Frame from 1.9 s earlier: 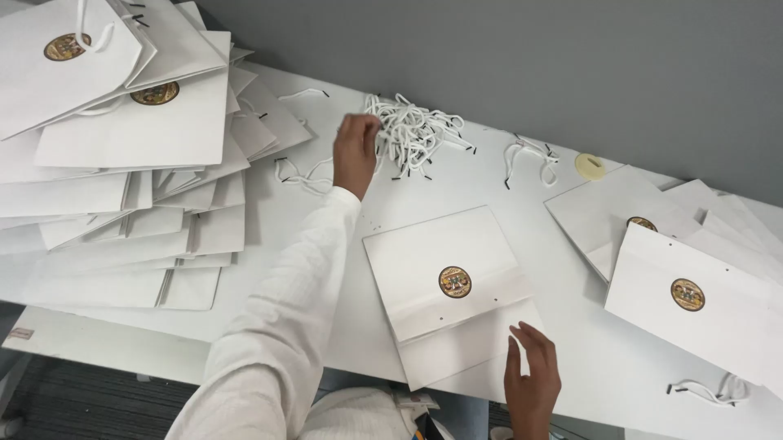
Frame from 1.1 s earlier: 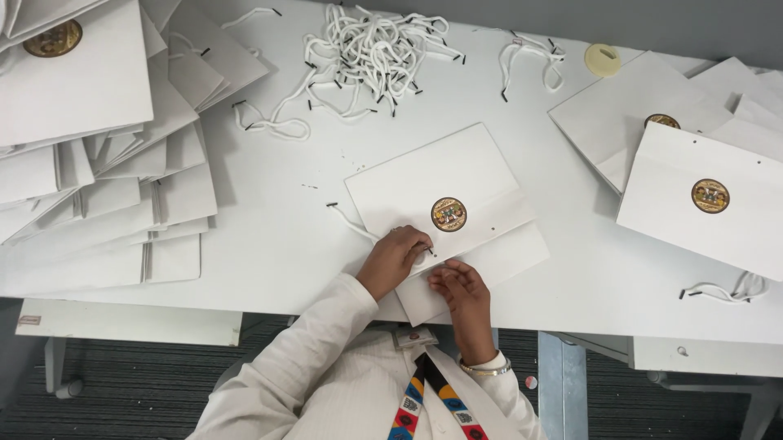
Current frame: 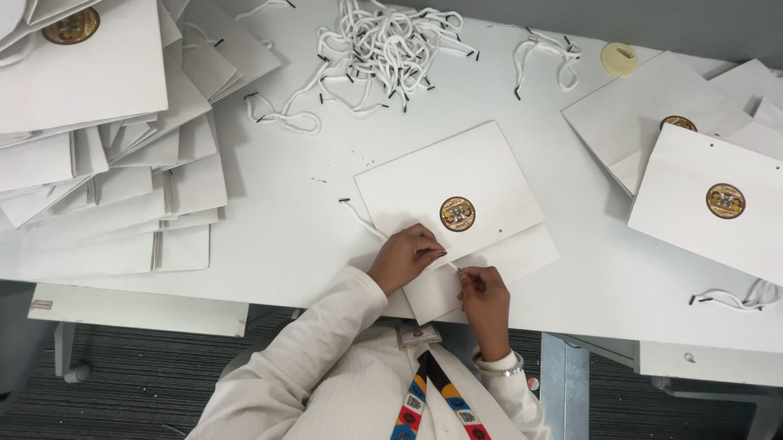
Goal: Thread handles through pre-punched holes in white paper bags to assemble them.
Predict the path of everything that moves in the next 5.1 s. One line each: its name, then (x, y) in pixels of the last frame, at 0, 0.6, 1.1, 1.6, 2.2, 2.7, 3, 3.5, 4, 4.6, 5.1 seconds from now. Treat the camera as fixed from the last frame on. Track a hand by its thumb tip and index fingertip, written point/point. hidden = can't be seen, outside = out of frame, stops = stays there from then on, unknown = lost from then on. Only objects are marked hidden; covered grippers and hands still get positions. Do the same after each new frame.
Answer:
white paper bag with round logo: (455, 222) (459, 225) (457, 229) (448, 229) (449, 230) (447, 230) (450, 231) (437, 221) stops
white cord handle with black tips: (369, 227) (403, 235) (408, 247) (448, 255) (448, 258) (448, 259) (449, 259) (442, 189) stops
white cord handle with black tips: hidden hidden hidden hidden hidden hidden hidden (339, 115) (354, 104) (416, 242) (496, 257)
white cord handle with black tips: hidden hidden hidden hidden hidden hidden hidden hidden hidden (403, 173) (386, 168)
left hand: (440, 254)/(442, 250) (348, 200)/(349, 198) (360, 199)/(358, 195) (480, 223)/(489, 219) (487, 230)/(492, 229) (490, 235)/(489, 232) (495, 229)/(489, 231) (465, 211)/(452, 182) (368, 117)/(365, 110) (476, 285)/(484, 264) (418, 249)/(423, 220)
right hand: (460, 276)/(462, 276) (499, 252)/(504, 248) (502, 238)/(505, 241) (490, 240)/(489, 243) (492, 245)/(490, 244) (493, 247)/(492, 238) (493, 245)/(493, 241) (516, 252)/(526, 237) (512, 259)/(515, 250) (487, 281)/(489, 269) (550, 284)/(566, 279)

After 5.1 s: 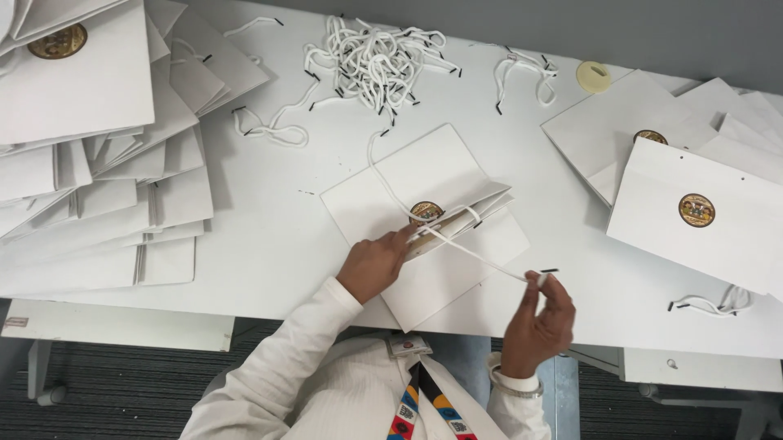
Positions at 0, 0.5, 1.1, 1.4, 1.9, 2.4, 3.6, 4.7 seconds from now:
white cord handle with black tips: (480, 258) (513, 276) (473, 292) (475, 295) (473, 299) (471, 297) (474, 298) (444, 262)
left hand: (404, 252)/(408, 223) (388, 232)/(405, 228) (387, 231)/(411, 225) (393, 230)/(408, 226) (393, 228)/(408, 227) (396, 234)/(414, 224) stops
right hand: (532, 283)/(547, 277) (516, 264)/(519, 255) (430, 246)/(431, 233) (422, 245)/(419, 235) (417, 248)/(417, 238) (417, 244)/(425, 251) (414, 248)/(417, 245) (479, 288)/(482, 288)

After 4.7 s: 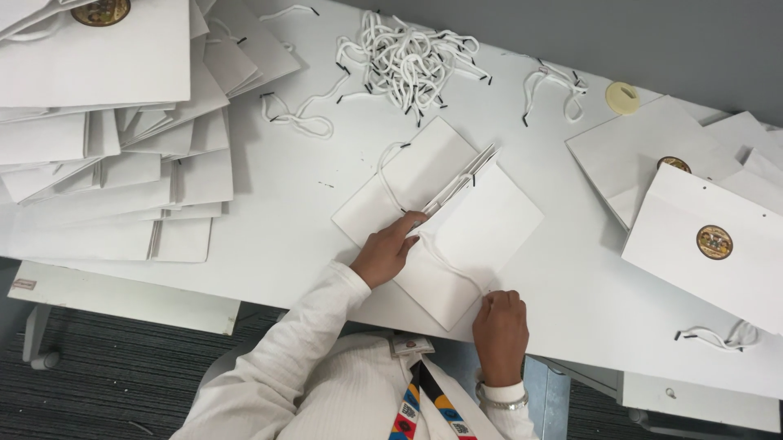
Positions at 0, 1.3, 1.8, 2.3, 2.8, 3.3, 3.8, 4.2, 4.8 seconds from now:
white paper bag with round logo: (440, 222) (437, 223) (437, 225) (437, 223) (434, 220) (434, 221) (432, 220) (432, 221) (421, 222)
white cord handle with black tips: (455, 270) (465, 228) (453, 225) (450, 232) (460, 213) (459, 221) (454, 230) (441, 232) (441, 232)
left hand: (416, 240)/(426, 216) (437, 253)/(432, 218) (416, 233)/(428, 219) (416, 245)/(441, 221) (420, 245)/(447, 220) (430, 244)/(441, 213) (425, 246)/(436, 208) (425, 245)/(434, 208) (413, 276)/(404, 248)
right hand: (488, 299)/(491, 299) (496, 207)/(496, 202) (477, 192)/(477, 191) (471, 192)/(473, 190) (460, 196)/(469, 189) (471, 201)/(488, 183) (481, 197)/(481, 194) (495, 221)/(516, 206) (502, 275)/(513, 266)

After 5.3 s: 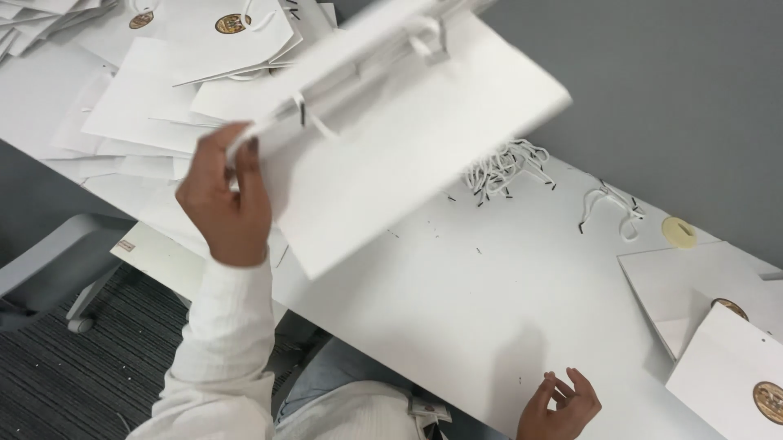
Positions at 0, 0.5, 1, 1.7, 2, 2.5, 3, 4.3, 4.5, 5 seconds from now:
white paper bag with round logo: (398, 128) (257, 26) hidden hidden hidden hidden hidden hidden hidden hidden
white paper bag with round logo: (740, 385) (740, 385) (763, 397) outside (544, 366) (490, 293) (490, 293) (493, 300) (493, 302) (467, 315)
white cord handle with black tips: hidden hidden (405, 188) (405, 188) (405, 188) (396, 186) (410, 201) (526, 323) (525, 329) (503, 325)
left hand: (246, 140)/(249, 129) (296, 153)/(289, 125) (424, 315)/(435, 307) (431, 315)/(441, 307) (451, 316)/(458, 301) (428, 206)/(433, 188) (439, 225)/(436, 224) (494, 289)/(511, 283) (518, 306)/(529, 294) (483, 282)/(478, 280)
right hand: (552, 381)/(571, 373) (594, 380)/(614, 374) (669, 392)/(686, 386) outside (461, 372)/(463, 360) (491, 358)/(496, 345) (489, 358)/(494, 346) (549, 351)/(545, 337) (541, 360)/(530, 349) (537, 358)/(539, 345)

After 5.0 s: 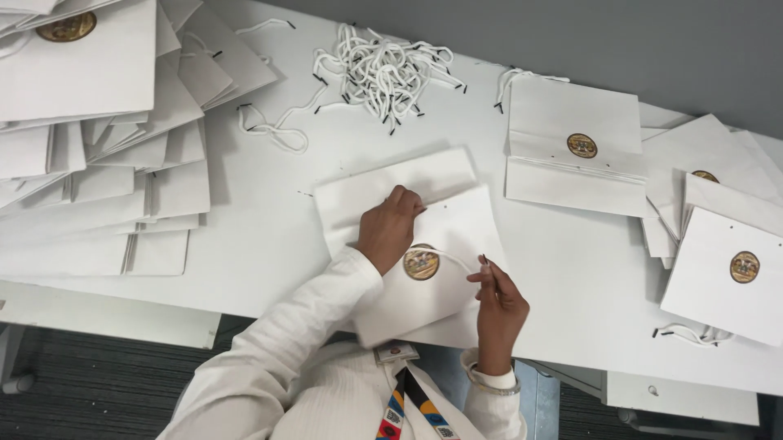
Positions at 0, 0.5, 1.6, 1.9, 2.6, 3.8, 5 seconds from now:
white paper bag with round logo: (410, 247) (425, 270) (427, 267) (427, 270) (436, 256) (406, 236) (406, 228)
white cord handle with black tips: (440, 253) (419, 284) (420, 283) (422, 286) (428, 267) (440, 230) (434, 229)
left hand: (419, 208)/(413, 208) (406, 259)/(421, 233) (405, 260)/(429, 225) (406, 260)/(430, 225) (416, 217)/(421, 209) (366, 204)/(368, 200) (382, 262)/(376, 252)
right hand: (485, 269)/(486, 256) (437, 231)/(437, 220) (442, 231)/(443, 225) (445, 229)/(454, 218) (432, 220)/(440, 220) (433, 249)/(450, 229) (436, 285)/(444, 279)

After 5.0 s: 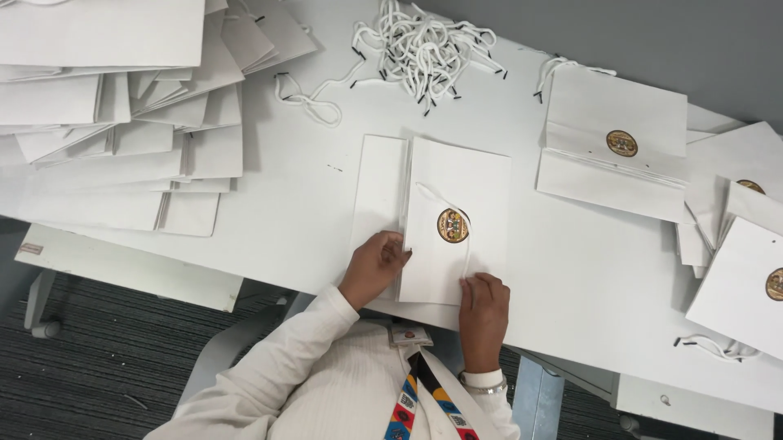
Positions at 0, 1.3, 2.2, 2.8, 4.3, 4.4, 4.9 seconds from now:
white paper bag with round logo: (434, 222) (447, 224) (449, 232) (456, 222) (460, 225) (459, 222) (461, 231)
white cord handle with black tips: (465, 226) (472, 216) (463, 227) (474, 198) stops
white cord handle with black tips: (313, 108) (313, 108) (313, 108) (309, 104) (480, 282) (474, 280) (464, 292)
left hand: (408, 255)/(402, 244) (424, 262)/(422, 238) (429, 275)/(438, 221) (330, 128)/(325, 115) (429, 227)/(451, 224) (431, 225)/(447, 225) (435, 234)/(440, 222)
right hand: (461, 283)/(470, 278) (435, 255)/(437, 250) (471, 276)/(471, 262) (498, 270)/(498, 256) (504, 276)/(507, 263) (490, 261)/(499, 248) (474, 256)/(477, 253)

